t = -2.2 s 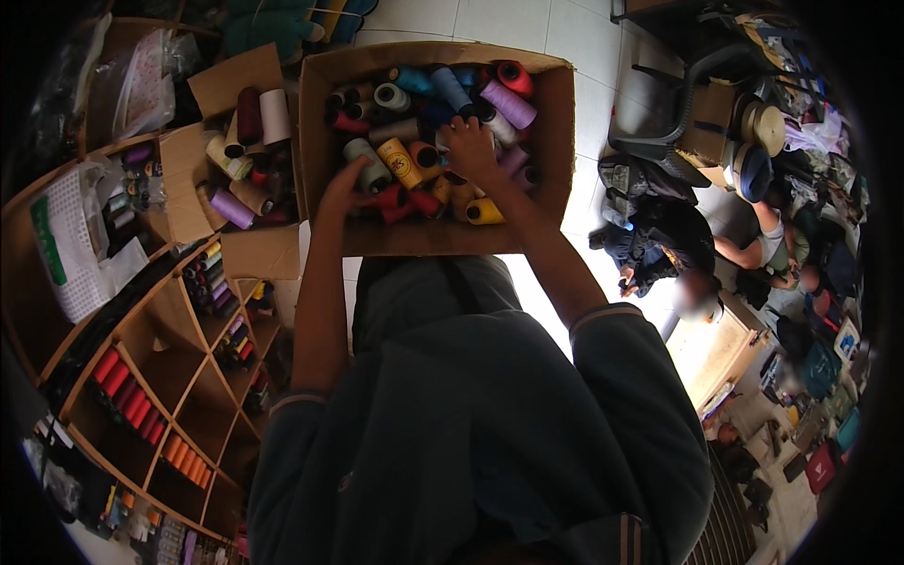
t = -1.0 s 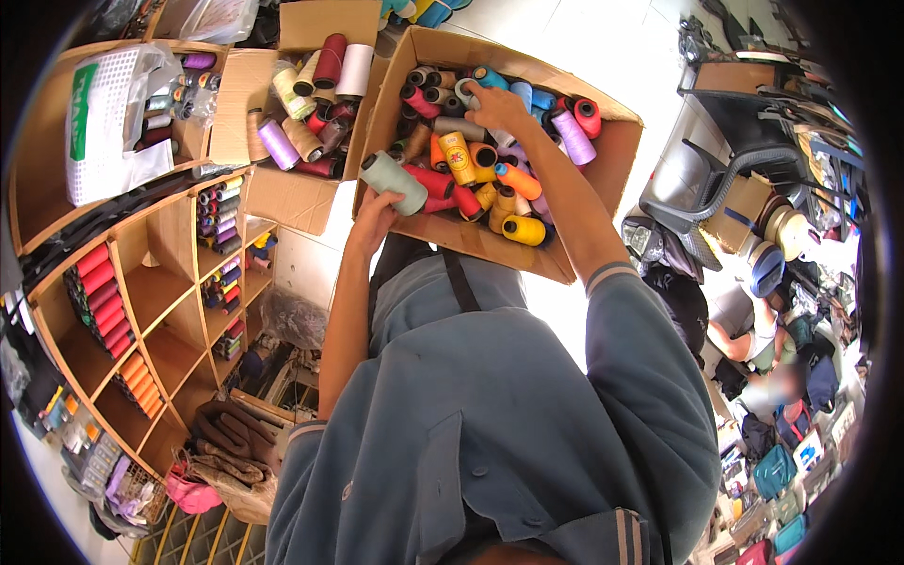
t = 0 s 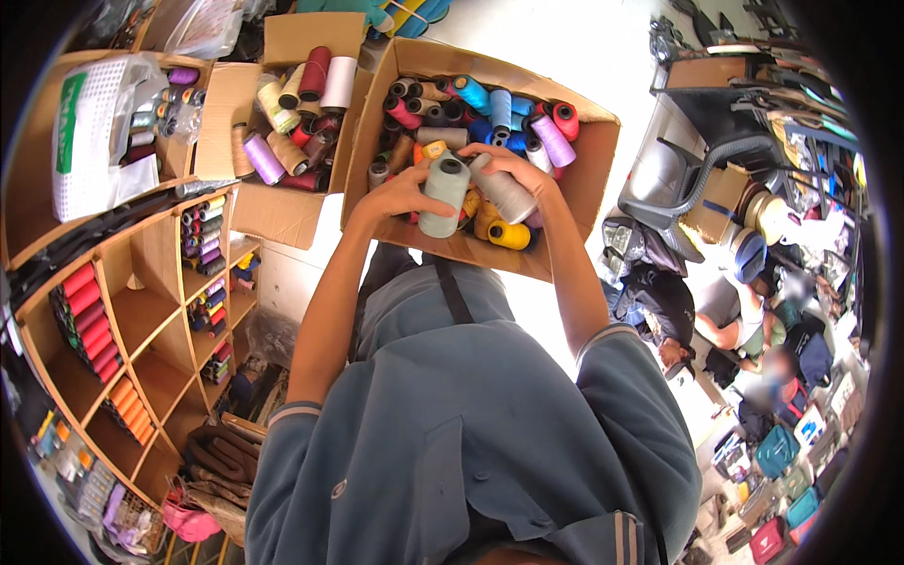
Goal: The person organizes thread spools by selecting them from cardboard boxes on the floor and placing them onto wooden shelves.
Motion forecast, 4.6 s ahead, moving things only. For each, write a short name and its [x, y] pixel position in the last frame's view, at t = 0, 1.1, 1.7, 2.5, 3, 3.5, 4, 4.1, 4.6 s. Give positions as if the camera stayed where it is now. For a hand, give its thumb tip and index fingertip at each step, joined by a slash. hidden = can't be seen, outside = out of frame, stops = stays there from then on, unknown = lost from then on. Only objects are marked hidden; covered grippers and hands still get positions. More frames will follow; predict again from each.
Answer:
large mint green thread spool: [444, 196] [386, 201] [365, 230] [347, 252] [299, 261] [229, 369] [258, 412] [259, 420] [228, 402]
slimmer mint green thread spool: hidden [401, 177] [374, 204] [348, 222] [314, 242] [245, 351] [259, 390] [256, 399] [222, 382]
gray thread spool: hidden hidden hidden [413, 86] [412, 108] [293, 281] [260, 378] [254, 389] [217, 368]
beige thread spool: hidden hidden hidden [427, 100] [423, 131] [319, 283] [267, 370] [259, 375] [219, 333]
silvery white thread spool: [503, 188] [485, 180] [485, 180] [485, 180] [485, 180] [485, 180] hidden hidden hidden
left hand: [448, 214]/[454, 184] [383, 196]/[396, 184] [360, 234]/[376, 208] [345, 257]/[361, 228] [281, 275]/[320, 234] [213, 381]/[237, 351] [256, 424]/[252, 403] [259, 434]/[253, 413] [232, 421]/[215, 396]
right hand: [484, 170]/[462, 158] [522, 170]/[533, 150] [421, 112]/[404, 99] [438, 83]/[423, 72] [456, 115]/[445, 99] [301, 246]/[285, 249] [239, 355]/[236, 363] [230, 364]/[229, 368] [194, 339]/[201, 343]

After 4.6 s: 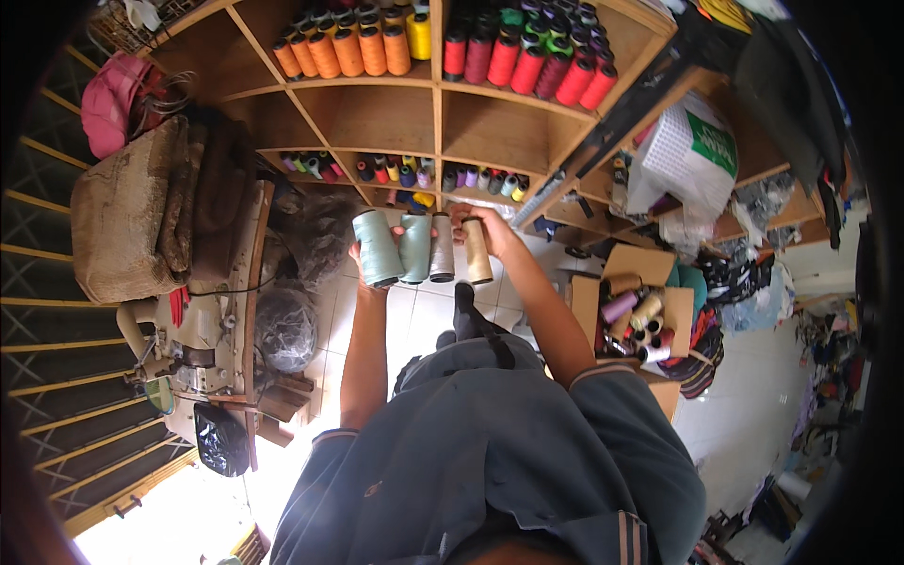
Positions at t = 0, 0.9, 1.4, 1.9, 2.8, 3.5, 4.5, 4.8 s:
large mint green thread spool: [377, 247] [286, 150] [250, 106] [247, 115] [258, 89] [277, 41] [260, 62] [262, 65]
slimmer mint green thread spool: [415, 247] [323, 135] [283, 94] [277, 103] [289, 78] [309, 29] [283, 48] [285, 51]
gray thread spool: [442, 247] [355, 124] [306, 88] [296, 96] [310, 70] outside hidden hidden
beige thread spool: [476, 250] [393, 49] hidden hidden hidden hidden hidden hidden
left hand: [342, 247]/[384, 225] [256, 166]/[294, 132] [223, 114]/[262, 93] [224, 121]/[264, 98] [226, 99]/[267, 66] [237, 48]/[284, 16] [236, 59]/[289, 33] [237, 63]/[291, 36]
right hand: [463, 208]/[451, 212] [398, 13]/[390, 25] outside outside outside outside outside outside

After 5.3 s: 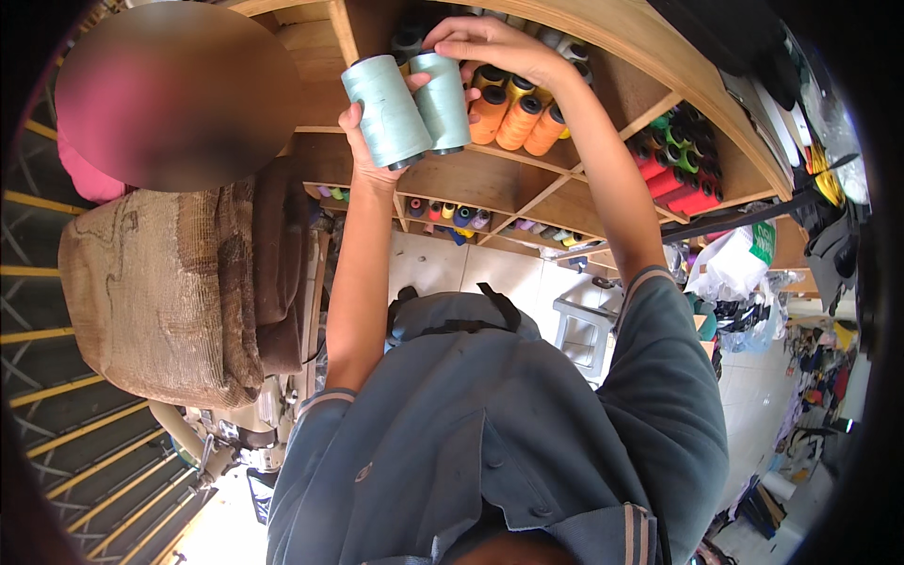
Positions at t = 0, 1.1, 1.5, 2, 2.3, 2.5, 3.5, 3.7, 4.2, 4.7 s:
large mint green thread spool: [386, 110] [392, 129] [397, 126] [429, 73] [456, 84] [469, 89] [536, 55] [535, 57] hidden hidden
slimmer mint green thread spool: [442, 103] [546, 50] [541, 59] hidden hidden hidden hidden hidden hidden hidden
left hand: [331, 105]/[422, 72] [361, 124]/[419, 99] [373, 118]/[430, 101] [391, 45]/[452, 51] [418, 47]/[466, 58] [430, 50]/[461, 67] [459, 44]/[476, 43] [487, 55]/[488, 44] [446, 18]/[449, 1] [471, 32]/[470, 11]
right hand: [438, 52]/[428, 53] [538, 31]/[549, 19] [530, 65]/[538, 46] [467, 63]/[464, 27] [468, 65]/[465, 31] [475, 80]/[466, 44] [538, 22]/[549, 8] [541, 28]/[555, 13] [513, 32]/[524, 16] [529, 16]/[546, 2]

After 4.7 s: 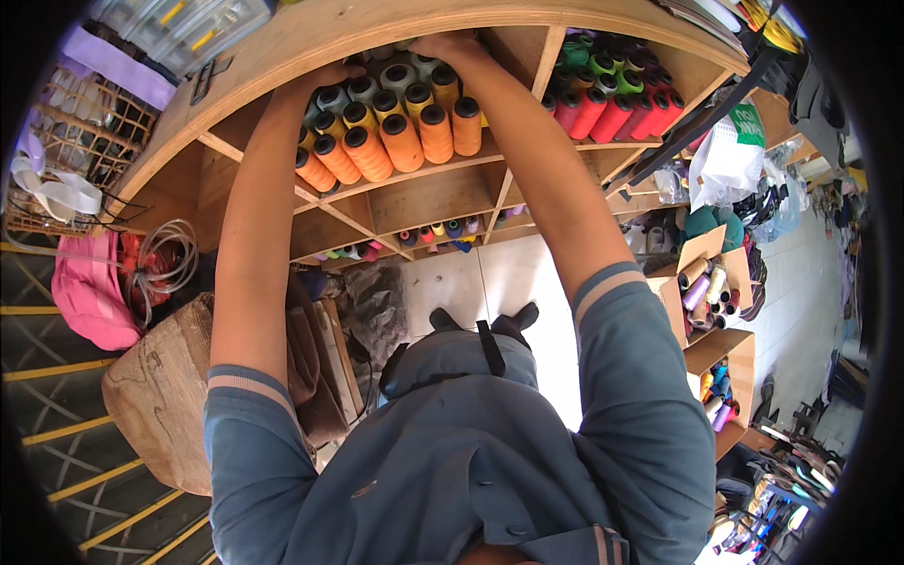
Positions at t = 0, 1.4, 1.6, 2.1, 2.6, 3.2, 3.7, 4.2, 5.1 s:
right hand: [396, 22]/outside [334, 77]/[337, 51] [337, 82]/[339, 56] [333, 67]/[334, 36] [354, 44]/[356, 28] [409, 51]/[406, 38] [618, 255]/[616, 238] [677, 387]/[680, 380] [693, 444]/[695, 439]

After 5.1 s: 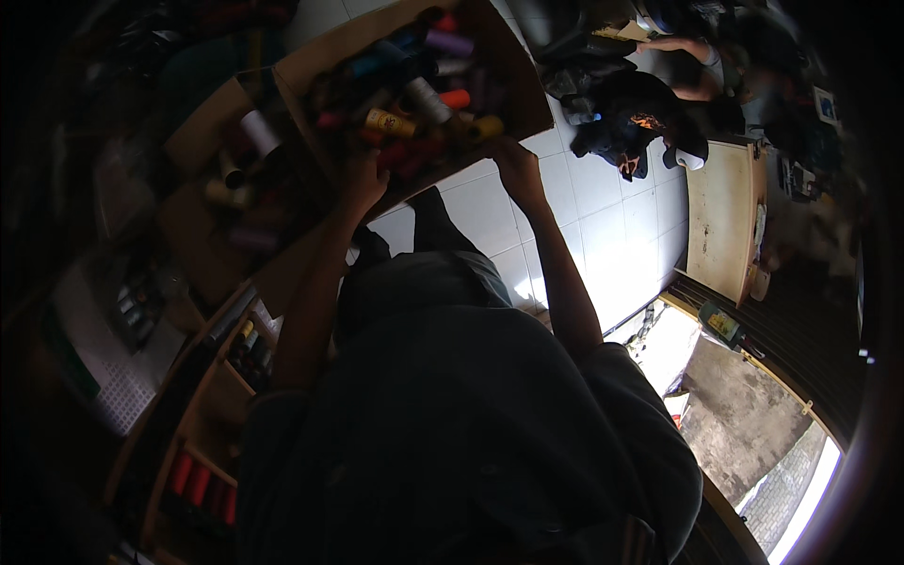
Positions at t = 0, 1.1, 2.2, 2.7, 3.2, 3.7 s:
cream thread spool: hidden hidden [421, 148] [405, 164] [414, 154] [373, 184]
slim pale gray thread spool: hidden hidden hidden hidden [427, 139] [382, 164]
left hand: [385, 170]/[379, 153] [369, 150]/[359, 135] [444, 144]/[417, 135] [421, 149]/[403, 150] [407, 138]/[422, 139] [358, 167]/[376, 157]
right hand: [494, 150]/[487, 141] [452, 143]/[464, 130] [448, 83]/[438, 70] [443, 88]/[437, 69] [414, 114]/[414, 106] [433, 137]/[424, 126]

